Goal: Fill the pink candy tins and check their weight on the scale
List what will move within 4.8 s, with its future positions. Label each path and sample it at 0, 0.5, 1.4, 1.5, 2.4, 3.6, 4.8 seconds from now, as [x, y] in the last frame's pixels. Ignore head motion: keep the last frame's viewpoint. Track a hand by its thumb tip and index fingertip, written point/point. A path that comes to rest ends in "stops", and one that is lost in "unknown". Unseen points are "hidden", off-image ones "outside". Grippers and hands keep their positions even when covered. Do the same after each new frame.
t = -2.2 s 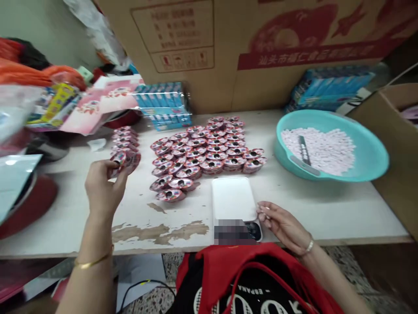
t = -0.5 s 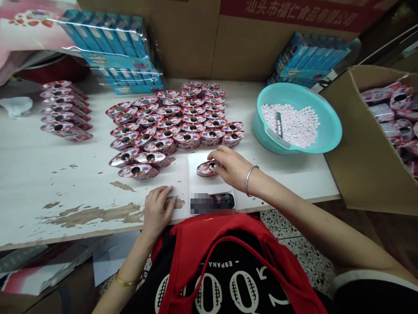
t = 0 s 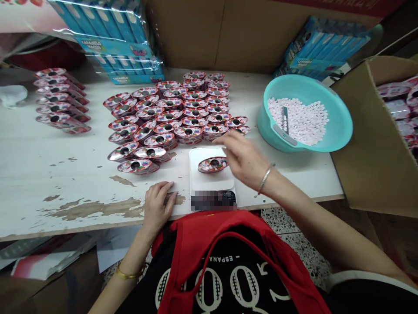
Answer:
pink oval candy tin: [213, 165] [213, 165] [213, 165] [213, 165] [213, 165] [214, 164] [113, 91]
pink oval candy tin: [62, 122] [62, 122] [62, 122] [62, 122] [62, 122] [62, 122] [40, 114]
left hand: [174, 193]/[174, 183] [175, 193]/[174, 183] [174, 192]/[174, 183] [173, 192]/[174, 183] [175, 192]/[174, 184] [217, 178]/[211, 151] [53, 124]/[47, 128]
right hand: [226, 149]/[210, 145] [287, 134]/[293, 132] [298, 130]/[301, 130] unknown

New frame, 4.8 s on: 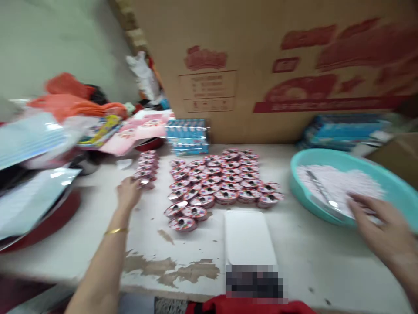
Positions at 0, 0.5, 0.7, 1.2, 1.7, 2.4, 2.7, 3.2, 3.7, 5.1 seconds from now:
pink oval candy tin: [143, 181] [237, 215] [253, 229] [252, 231] [252, 231] [252, 231] [252, 231] [252, 231] [252, 231] [255, 231]
handful of small pale pink candies: hidden hidden hidden [340, 190] [267, 226] [288, 227] [298, 227] [262, 224] [270, 227] [265, 251]
left hand: [147, 186]/[143, 188] [237, 221]/[233, 209] [257, 235]/[255, 221] [219, 246]/[217, 233] [213, 256]/[213, 245] [213, 254]/[213, 245] [214, 253]/[214, 246] [214, 253]/[214, 245] [216, 252]/[217, 241] [245, 240]/[256, 238]

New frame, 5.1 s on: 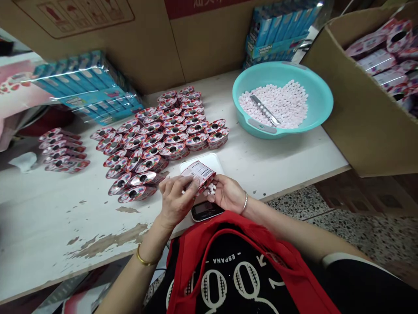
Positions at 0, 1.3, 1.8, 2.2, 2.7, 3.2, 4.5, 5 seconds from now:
pink oval candy tin: [199, 175] [199, 176] [199, 176] [199, 176] [199, 176] [199, 176] [199, 176] [57, 166]
handful of small pale pink candies: [212, 188] [234, 174] [205, 175] [200, 169] [224, 171] [202, 172] [224, 174] [234, 172]
left hand: [193, 186]/[200, 182] [166, 196]/[163, 189] [172, 208]/[173, 206] [173, 207]/[175, 206] [174, 207]/[175, 206] [173, 207]/[175, 205] [203, 192]/[187, 168] [72, 169]/[62, 160]
right hand: [210, 178]/[204, 177] [230, 174]/[228, 163] [202, 173]/[199, 165] [194, 170]/[192, 165] [218, 166]/[215, 161] [192, 176]/[188, 173] [216, 164]/[215, 161] unknown

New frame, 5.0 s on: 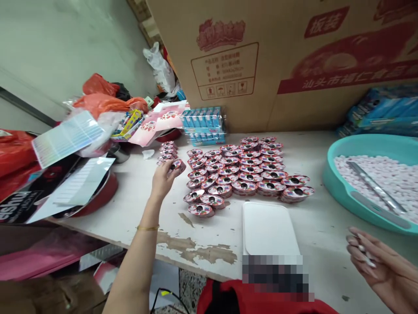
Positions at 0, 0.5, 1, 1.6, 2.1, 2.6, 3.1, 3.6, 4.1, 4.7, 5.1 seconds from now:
pink oval candy tin: [175, 165] [185, 172] stops
pink oval candy tin: [166, 160] [164, 161] [220, 188] [274, 224] [274, 224] [274, 224] [274, 224] [274, 224] [274, 224] [281, 225] [274, 226]
handful of small pale pink candies: [327, 243] [333, 245] [327, 245] [347, 263] [303, 226] [311, 224] [319, 221] [327, 219] [324, 237] [298, 247] [298, 249]
left hand: [180, 170]/[177, 161] [169, 165]/[168, 161] [225, 195]/[216, 179] [242, 230]/[239, 215] [222, 244]/[221, 234] [222, 244]/[221, 234] [222, 243]/[221, 234] [223, 243]/[221, 234] [238, 244]/[232, 225] [277, 238]/[288, 238] [268, 235]/[278, 232]

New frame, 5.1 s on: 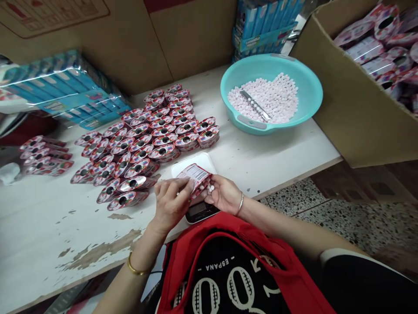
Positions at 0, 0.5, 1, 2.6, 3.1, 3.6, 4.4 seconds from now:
pink oval candy tin: [195, 179] [191, 177] [194, 176] [190, 174] [66, 173] [74, 172] [74, 172]
pink oval candy tin: [50, 167] [50, 167] [50, 167] [50, 167] [50, 167] [32, 167] [193, 176]
handful of small pale pink candies: [210, 188] [227, 181] [243, 187] [248, 186] hidden hidden [248, 185]
left hand: [189, 190]/[194, 184] [194, 185]/[186, 173] [169, 200]/[167, 193] [184, 181]/[182, 168] [62, 171]/[56, 164] [30, 174]/[31, 173] [188, 187]/[179, 165]
right hand: [205, 176]/[203, 179] [225, 172]/[219, 172] [240, 179]/[236, 178] [243, 179]/[239, 175] unknown

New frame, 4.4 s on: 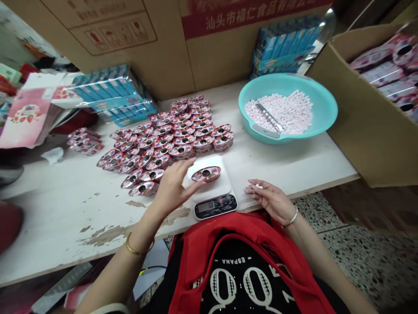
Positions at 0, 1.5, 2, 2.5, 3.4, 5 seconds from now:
pink oval candy tin: [87, 147] [87, 147] [87, 147] [87, 147] [87, 147] [71, 142]
left hand: [202, 182]/[196, 162] [176, 199]/[178, 193] [189, 193]/[188, 179] [203, 187]/[199, 169] [190, 190]/[189, 180] [74, 140]/[67, 147]
right hand: [252, 187]/[250, 182] [224, 143]/[223, 139] [282, 129]/[294, 131] [287, 115]/[291, 121] [204, 170]/[197, 163] [246, 167]/[247, 165]

